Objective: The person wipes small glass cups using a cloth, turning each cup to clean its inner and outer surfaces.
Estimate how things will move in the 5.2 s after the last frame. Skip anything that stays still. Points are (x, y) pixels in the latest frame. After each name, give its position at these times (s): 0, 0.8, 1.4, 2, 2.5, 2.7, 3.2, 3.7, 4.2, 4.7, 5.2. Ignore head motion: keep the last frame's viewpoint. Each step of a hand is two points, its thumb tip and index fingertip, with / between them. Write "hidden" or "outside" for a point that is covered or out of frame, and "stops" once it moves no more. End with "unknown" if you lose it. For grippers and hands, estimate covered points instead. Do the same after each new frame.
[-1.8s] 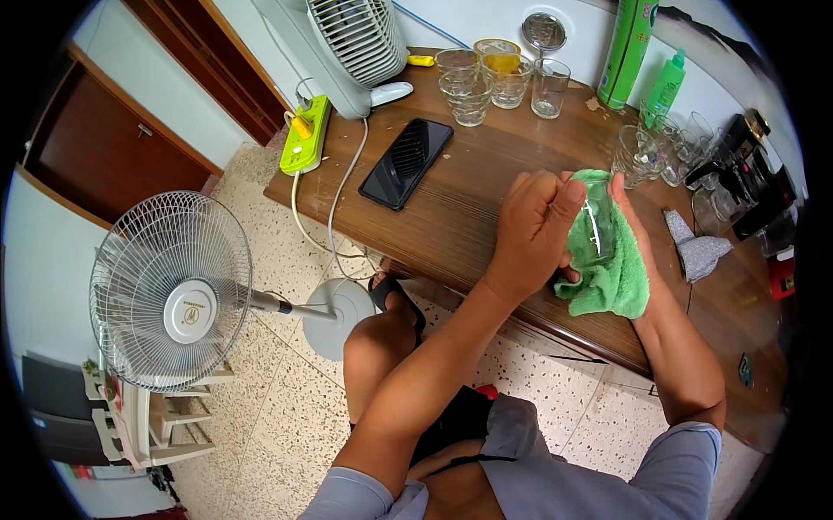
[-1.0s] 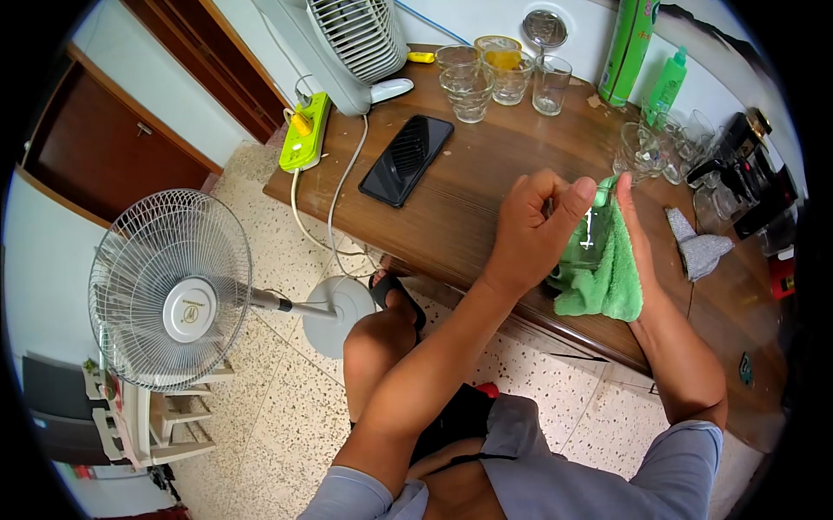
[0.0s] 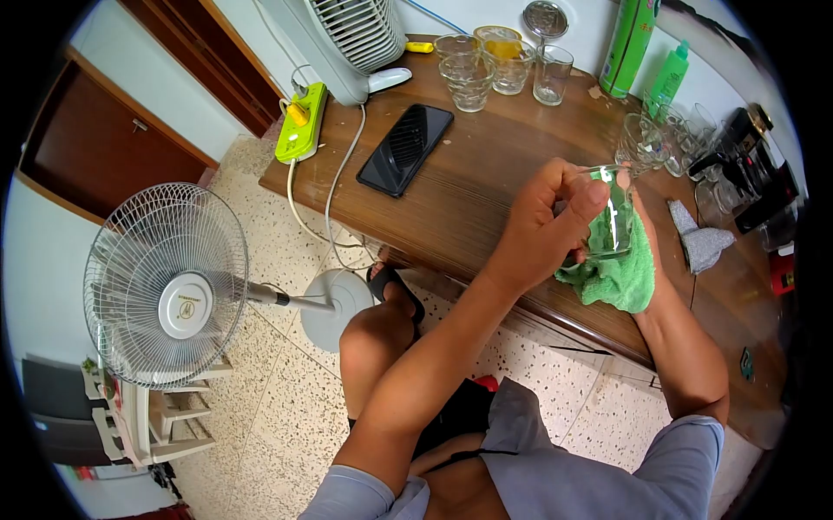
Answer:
small clear glass mug: (607, 213) (609, 207) (602, 196) (596, 198) (570, 193) (572, 219) (547, 210) (530, 195) (524, 186) (519, 186) (555, 202)
green cloth: (617, 266) (617, 263) (617, 257) (612, 247) (593, 239) (589, 281) (570, 283) (562, 272) (548, 270) (554, 275) (562, 279)
left hand: (597, 188)/(588, 201) (607, 205)/(591, 174) (607, 199)/(583, 149) (605, 198)/(556, 147) (544, 142)/(599, 154) (553, 159)/(598, 171) (542, 167)/(554, 159) (546, 162)/(530, 145) (541, 159)/(528, 148) (530, 157)/(509, 140) (557, 178)/(530, 157)
right hand: (632, 166)/(580, 185) (641, 161)/(591, 176) (640, 161)/(583, 170) (649, 162)/(592, 161) (568, 215)/(612, 140) (608, 190)/(607, 143) (560, 229)/(575, 155) (559, 212)/(572, 156) (551, 200)/(570, 147) (560, 206)/(587, 157) (582, 212)/(590, 168)

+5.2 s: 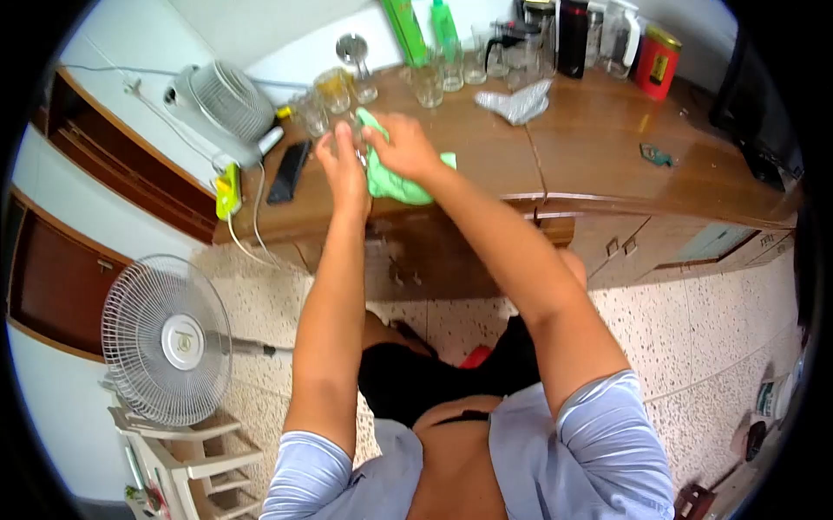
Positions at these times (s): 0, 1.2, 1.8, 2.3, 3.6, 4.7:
small clear glass mug: (355, 140) (350, 138) (349, 148) (360, 131) (373, 69) (391, 77)
green cloth: (391, 179) (399, 194) (370, 156) (389, 174) (422, 95) (402, 109)
red plastic stool: (476, 357) (475, 369) (470, 349) (464, 323) (421, 280) (421, 280)
left hand: (340, 127)/(338, 130) (491, 376)/(473, 390) (476, 339)/(465, 350) (464, 288)/(463, 289) (348, 52)/(369, 54) (372, 69)/(396, 68)
right hand: (364, 133)/(364, 111) (351, 158)/(356, 133) (354, 168)/(356, 141) (359, 151)/(368, 118) (373, 101)/(378, 54) (383, 80)/(406, 42)

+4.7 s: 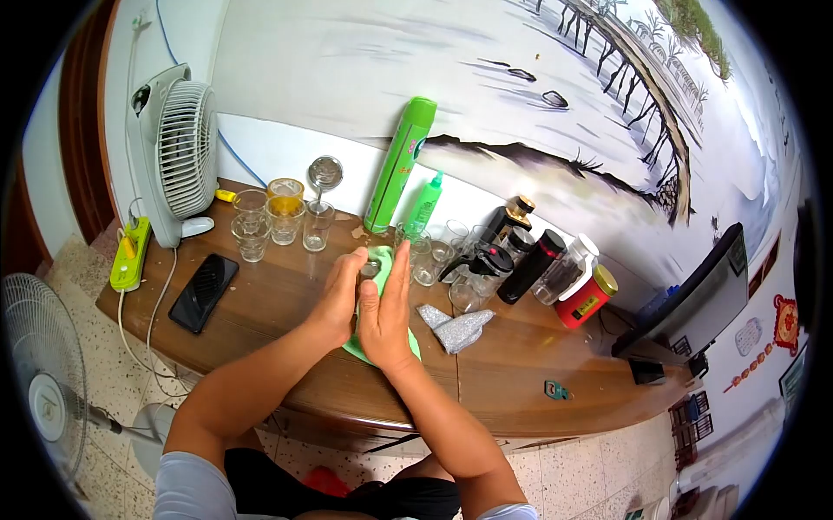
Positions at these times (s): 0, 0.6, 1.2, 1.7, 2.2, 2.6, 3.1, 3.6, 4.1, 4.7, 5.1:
small clear glass mug: (368, 273) (358, 270) (347, 266) (372, 298) (352, 271) (356, 267) (376, 279) (330, 255) (351, 268) (364, 276) (333, 257)
green cloth: (370, 325) (402, 335) (400, 335) (374, 339) (402, 342) (404, 341) (368, 351) (397, 335) (363, 353) (366, 350) (404, 336)
left hand: (354, 249)/(372, 254) (350, 244)/(376, 254) (320, 236)/(351, 246) (360, 257)/(387, 266) (318, 233)/(345, 238) (331, 230)/(360, 237) (351, 246)/(381, 266) (306, 221)/(347, 238) (320, 233)/(355, 246) (332, 235)/(368, 253) (307, 222)/(349, 233)
right hand: (365, 283)/(407, 247) (335, 300)/(359, 253) (349, 296)/(376, 257) (415, 273)/(400, 255) (356, 293)/(384, 257) (345, 300)/(385, 256) (371, 285)/(408, 247) (311, 323)/(353, 264) (354, 292)/(385, 250) (380, 284)/(404, 248) (334, 307)/(367, 259)

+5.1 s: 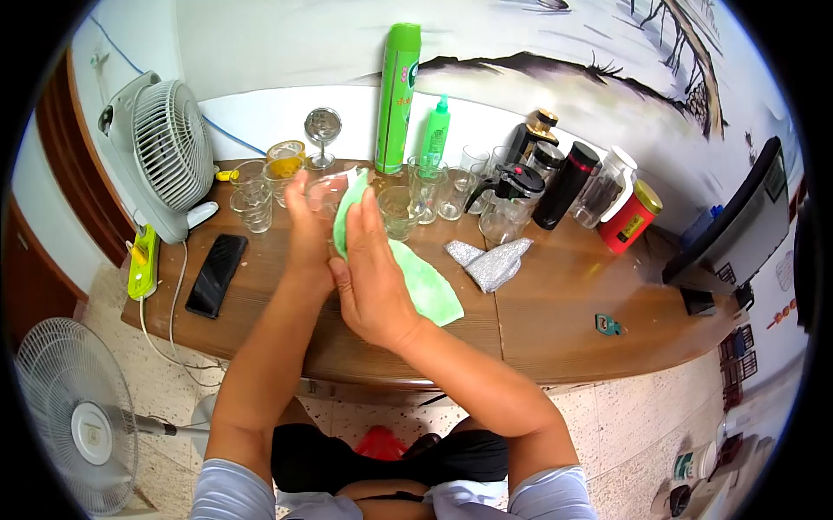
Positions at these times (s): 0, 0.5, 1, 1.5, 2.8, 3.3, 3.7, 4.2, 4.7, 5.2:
small clear glass mug: (328, 205) (369, 203) (348, 204) (338, 192) (368, 205) (338, 199) (352, 201) (349, 206) (348, 200) (358, 210)
green cloth: (420, 281) (441, 290) (444, 282) (434, 279) (447, 284) (441, 281) (439, 285) (446, 280) (441, 283) (450, 284)
left hand: (294, 175)/(346, 177) (326, 175)/(362, 170) (326, 167)/(372, 179) (287, 166)/(335, 170) (344, 183)/(367, 177) (320, 173)/(351, 174) (318, 179)/(348, 166) (319, 175)/(357, 165) (311, 167)/(336, 170) (331, 177)/(363, 176)
right hand: (338, 261)/(359, 199) (381, 226)/(416, 183) (354, 249)/(396, 188) (350, 247)/(376, 195) (380, 227)/(409, 179) (353, 252)/(378, 199) (365, 239)/(391, 187) (357, 243)/(398, 184) (354, 250)/(388, 191) (359, 248)/(409, 179)

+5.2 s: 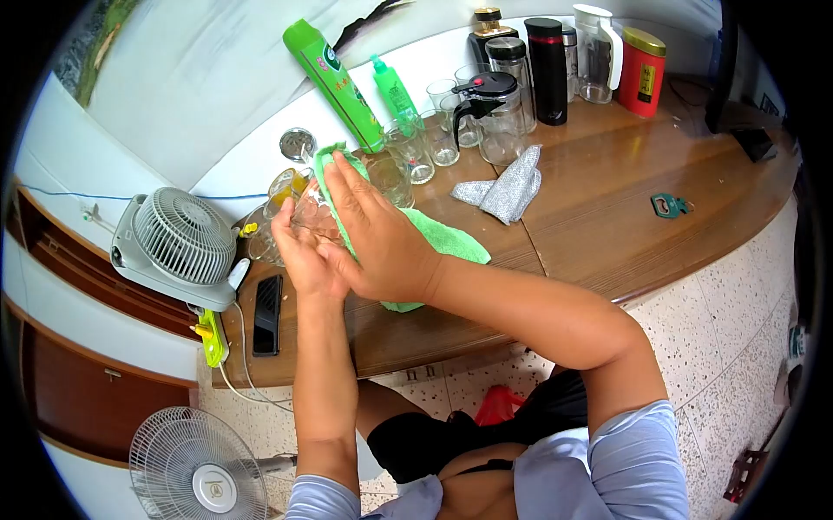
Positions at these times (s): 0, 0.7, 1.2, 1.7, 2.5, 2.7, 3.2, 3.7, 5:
small clear glass mug: (316, 216) (299, 214) (313, 221) (300, 215) (335, 208) (339, 207) (331, 213) (337, 216) (334, 222)
green cloth: (437, 240) (433, 239) (432, 242) (425, 241) (432, 268) (433, 267) (442, 252) (430, 281) (418, 282)
left hand: (281, 202)/(316, 180) (273, 209)/(316, 174) (278, 215)/(313, 164) (270, 211)/(297, 168) (295, 189)/(337, 174) (299, 190)/(326, 176) (302, 196)/(322, 179) (314, 201)/(329, 180) (298, 219)/(323, 231)
right hand: (331, 250)/(334, 166) (334, 253)/(324, 188) (323, 261)/(330, 165) (325, 281)/(328, 183) (335, 237)/(363, 153) (335, 239)/(360, 155) (339, 249)/(352, 161) (334, 244)/(347, 154) (334, 269)/(322, 205)

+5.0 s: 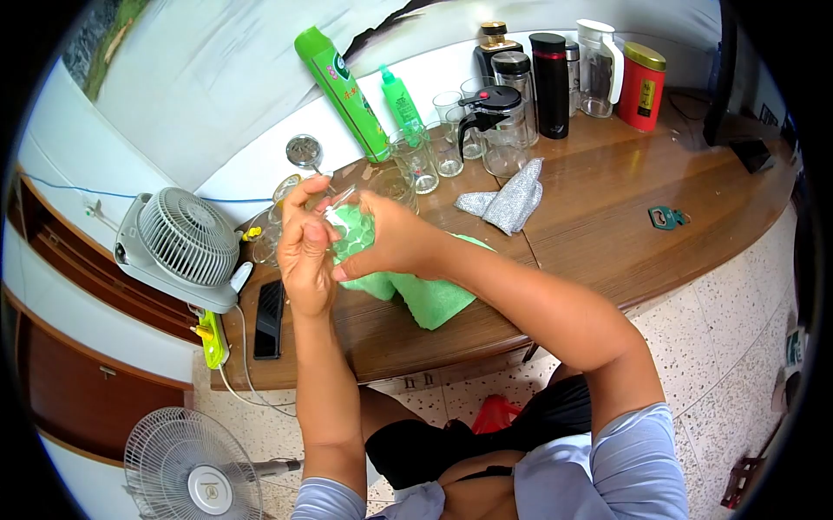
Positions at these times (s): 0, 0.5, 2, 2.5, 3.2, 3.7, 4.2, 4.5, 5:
green cloth: (423, 289) (437, 295) (440, 297) (439, 295) (443, 299) (441, 298) (442, 302) (437, 296) (446, 289)
left hand: (309, 223)/(332, 236) (335, 210)/(352, 220) (332, 216)/(351, 244) (296, 217)/(325, 236) (342, 220)/(358, 245) (309, 202)/(334, 230) (337, 211)/(357, 242) (341, 216)/(355, 250) (312, 200)/(338, 230)
right hand: (342, 274)/(330, 211) (349, 250)/(361, 156) (360, 249)/(344, 159) (339, 270)/(349, 185) (354, 257)/(329, 169) (346, 253)/(352, 177) (350, 255)/(338, 169) (352, 265)/(343, 154) (361, 257)/(348, 185)

